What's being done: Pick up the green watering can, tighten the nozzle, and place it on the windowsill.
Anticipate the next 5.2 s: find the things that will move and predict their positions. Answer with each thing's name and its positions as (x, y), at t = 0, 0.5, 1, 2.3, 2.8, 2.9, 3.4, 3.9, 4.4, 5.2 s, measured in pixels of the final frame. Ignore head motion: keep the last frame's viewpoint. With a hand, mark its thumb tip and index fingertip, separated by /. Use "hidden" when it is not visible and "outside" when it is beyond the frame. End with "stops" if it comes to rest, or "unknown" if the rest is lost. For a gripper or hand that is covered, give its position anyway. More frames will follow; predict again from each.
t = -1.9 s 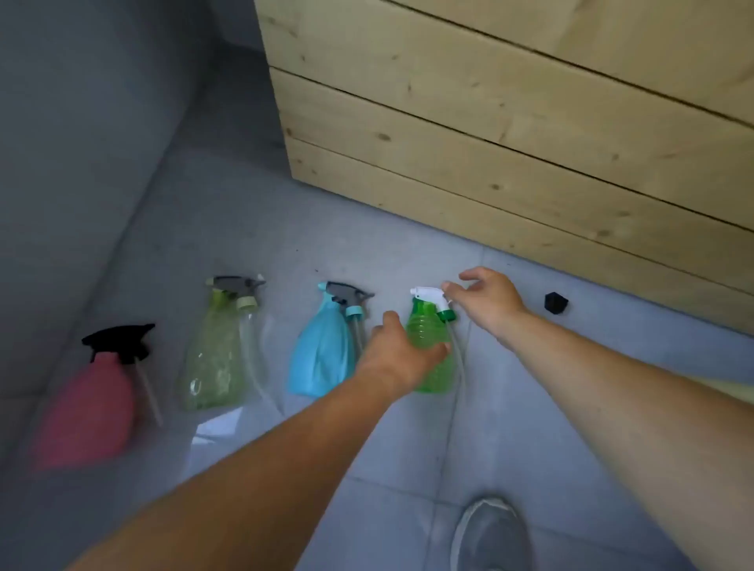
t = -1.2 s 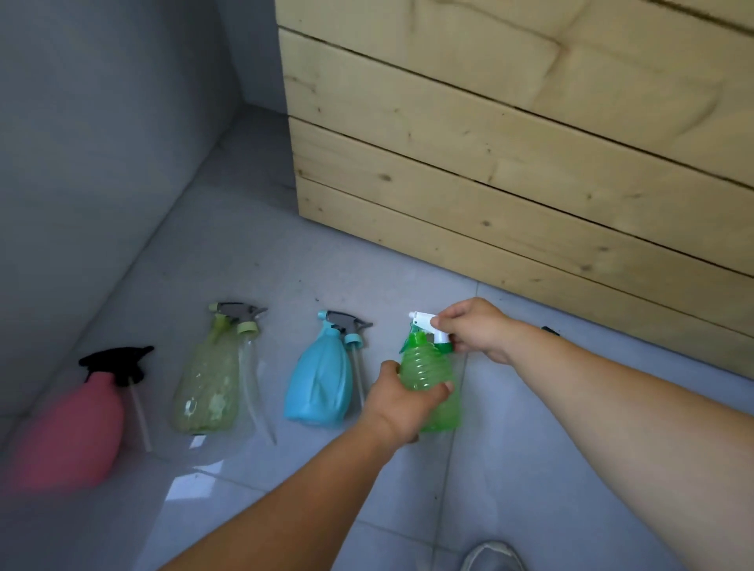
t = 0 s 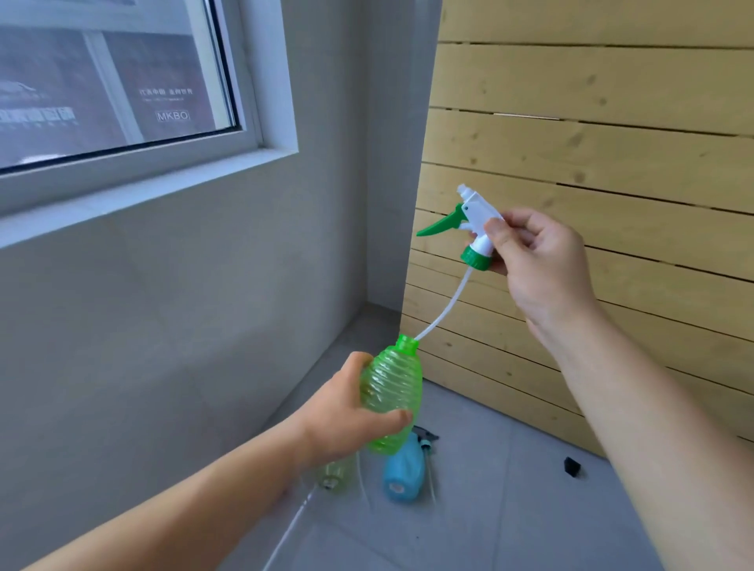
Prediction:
green ribbed spray bottle: (392, 396) (395, 373) (392, 372) (400, 364) (402, 352) (410, 357) (347, 296) (258, 154) (212, 132) (204, 129)
white and green spray nozzle: (476, 218) (417, 276) (429, 277) (432, 272) (425, 263) (422, 263) (334, 202) (237, 57) (187, 51) (175, 51)
left hand: (410, 414)/(383, 369) (408, 391)/(395, 345) (403, 384)/(396, 340) (415, 380)/(407, 335) (425, 371)/(402, 324) (422, 363)/(405, 328) (351, 285)/(345, 275) (248, 147)/(243, 132) (208, 123)/(200, 124) (199, 126)/(193, 131)
right hand: (492, 222)/(488, 220) (425, 284)/(420, 282) (407, 306)/(410, 290) (419, 305)/(416, 295) (414, 288)/(417, 285) (421, 287)/(417, 286) (365, 299)/(360, 274) (264, 156)/(270, 129) (222, 132)/(222, 112) (214, 141)/(221, 114)

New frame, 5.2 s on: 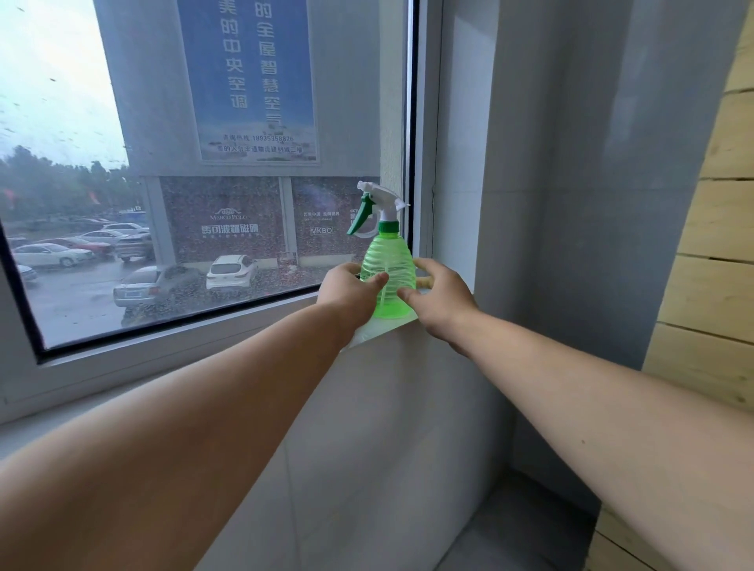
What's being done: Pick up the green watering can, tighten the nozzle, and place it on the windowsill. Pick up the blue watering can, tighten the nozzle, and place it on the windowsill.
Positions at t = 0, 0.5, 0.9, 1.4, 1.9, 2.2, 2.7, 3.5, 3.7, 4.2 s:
left hand: (386, 272)/(375, 274) (392, 271)/(355, 262) (545, 552)/(526, 546) outside outside outside outside outside outside outside
right hand: (399, 289)/(409, 259) (447, 314)/(455, 290) outside outside outside outside outside outside outside outside

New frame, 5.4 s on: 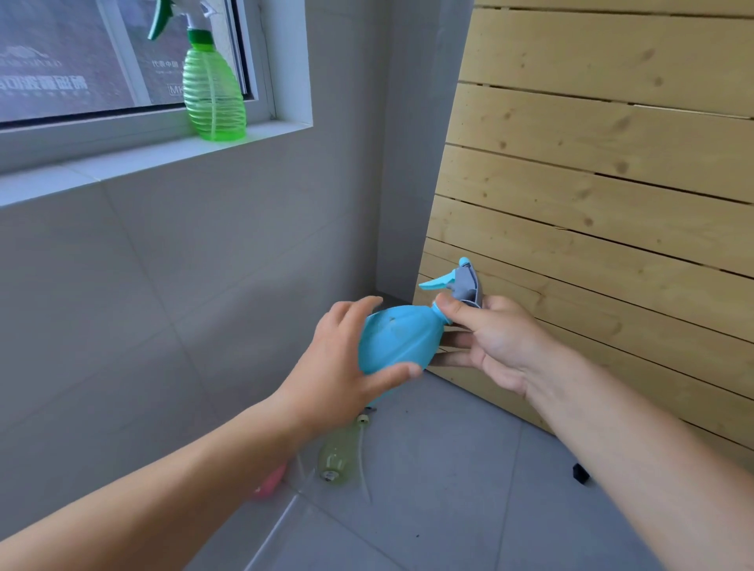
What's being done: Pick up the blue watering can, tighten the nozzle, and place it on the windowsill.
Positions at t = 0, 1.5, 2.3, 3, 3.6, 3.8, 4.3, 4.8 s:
blue spray bottle: (399, 339) (398, 319) (403, 328) (411, 336) (419, 344) (408, 333) (406, 327) (421, 349)
gray and blue spray nozzle: (464, 283) (485, 270) (482, 269) (481, 268) (479, 270) (478, 263) (480, 258) (457, 246)
left hand: (418, 370)/(382, 297) (410, 332)/(375, 295) (414, 346)/(366, 302) (398, 318)/(393, 332) (420, 349)/(402, 345) (406, 320)/(406, 326) (417, 328)/(383, 318) (409, 343)/(427, 342)
right hand: (433, 300)/(429, 303) (454, 279)/(435, 289) (454, 281)/(439, 288) (455, 280)/(439, 288) (460, 276)/(443, 286) (456, 275)/(441, 284) (460, 271)/(443, 281) (454, 263)/(430, 277)

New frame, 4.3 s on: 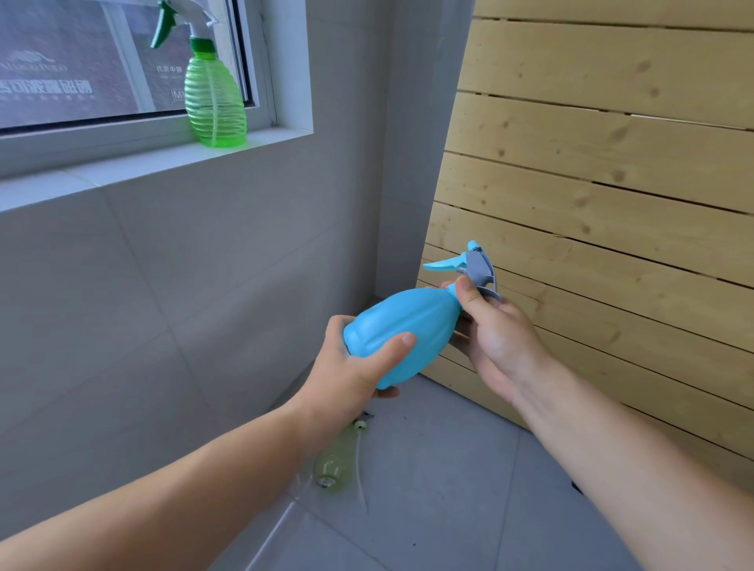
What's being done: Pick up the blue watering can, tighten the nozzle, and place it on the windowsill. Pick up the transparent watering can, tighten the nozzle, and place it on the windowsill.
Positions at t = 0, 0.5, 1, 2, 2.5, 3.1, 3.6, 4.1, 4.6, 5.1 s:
blue spray bottle: (402, 334) (418, 357) (332, 255) (138, 110) stops
gray and blue spray nozzle: (476, 266) (453, 254) (318, 137) outside outside stops
transparent yellowish spray bottle: (336, 461) (336, 461) (336, 461) (336, 461) (336, 461) (336, 461) (336, 461) (345, 453) (343, 459) (354, 452)
left hand: (413, 336)/(380, 324) (405, 350)/(424, 349) (312, 256)/(316, 230) (127, 114)/(99, 79) (119, 108)/(67, 79) (274, 259)/(269, 268) (340, 407)/(324, 408) (351, 445)/(328, 438) (348, 455)/(332, 455) (368, 451)/(348, 446)
right hand: (456, 279)/(440, 288) (450, 271)/(427, 284) (356, 259)/(354, 226) (148, 107)/(142, 61) (162, 110)/(172, 64) (333, 284)/(330, 286) (370, 394)/(373, 397) (352, 412)/(365, 409) (358, 423)/(361, 419) (362, 405)/(366, 402)

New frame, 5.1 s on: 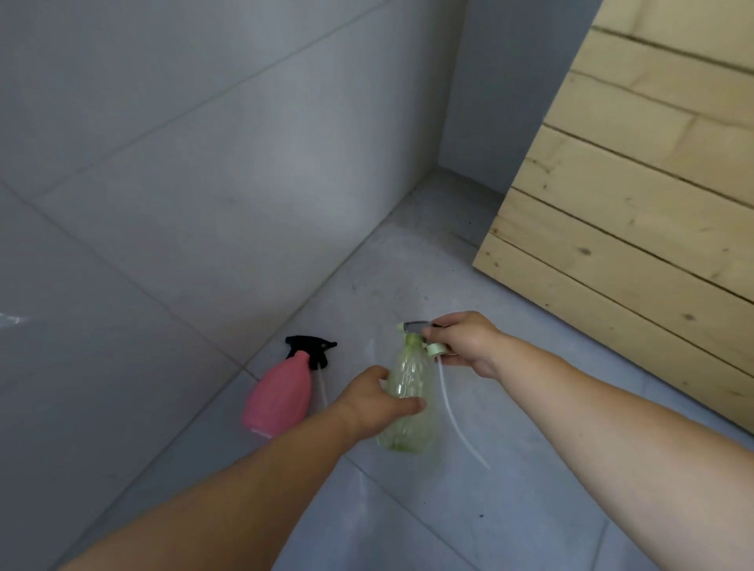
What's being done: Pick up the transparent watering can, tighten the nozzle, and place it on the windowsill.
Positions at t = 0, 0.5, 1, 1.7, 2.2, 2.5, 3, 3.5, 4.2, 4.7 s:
transparent yellowish spray bottle: (408, 398) (423, 352) hidden hidden hidden hidden hidden hidden hidden hidden
gray and pale green spray nozzle: (422, 331) (609, 126) hidden hidden hidden hidden hidden hidden hidden hidden
left hand: (431, 406)/(399, 385) (450, 385)/(419, 315) outside/(464, 402) outside/(547, 407) unknown
right hand: (422, 332)/(428, 328) (606, 147)/(583, 146) unknown

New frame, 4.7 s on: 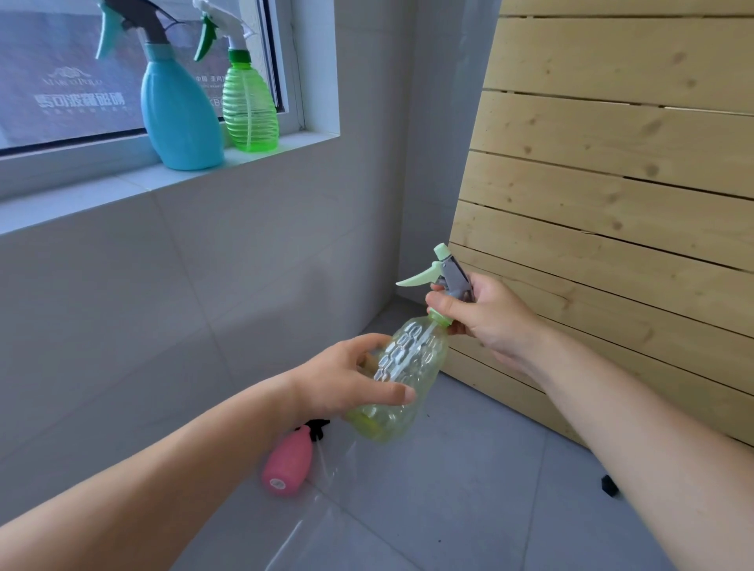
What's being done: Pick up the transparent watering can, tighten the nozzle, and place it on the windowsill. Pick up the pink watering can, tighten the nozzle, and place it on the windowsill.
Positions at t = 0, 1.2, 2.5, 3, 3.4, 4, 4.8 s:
transparent yellowish spray bottle: (399, 376) (403, 353) (22, 113) (42, 112) (42, 111) (1, 90) hidden
gray and pale green spray nozzle: (452, 274) (433, 239) outside outside outside outside hidden
left hand: (415, 396)/(410, 355) (405, 358)/(406, 337) (42, 124)/(42, 109) (59, 123)/(57, 126) (62, 127)/(58, 130) (64, 144)/(53, 163) (285, 436)/(269, 436)
right hand: (427, 299)/(429, 288) (434, 277)/(427, 271) (59, 125)/(65, 83) (76, 124)/(92, 95) (77, 126)/(93, 97) (196, 214)/(193, 223) (319, 403)/(325, 407)

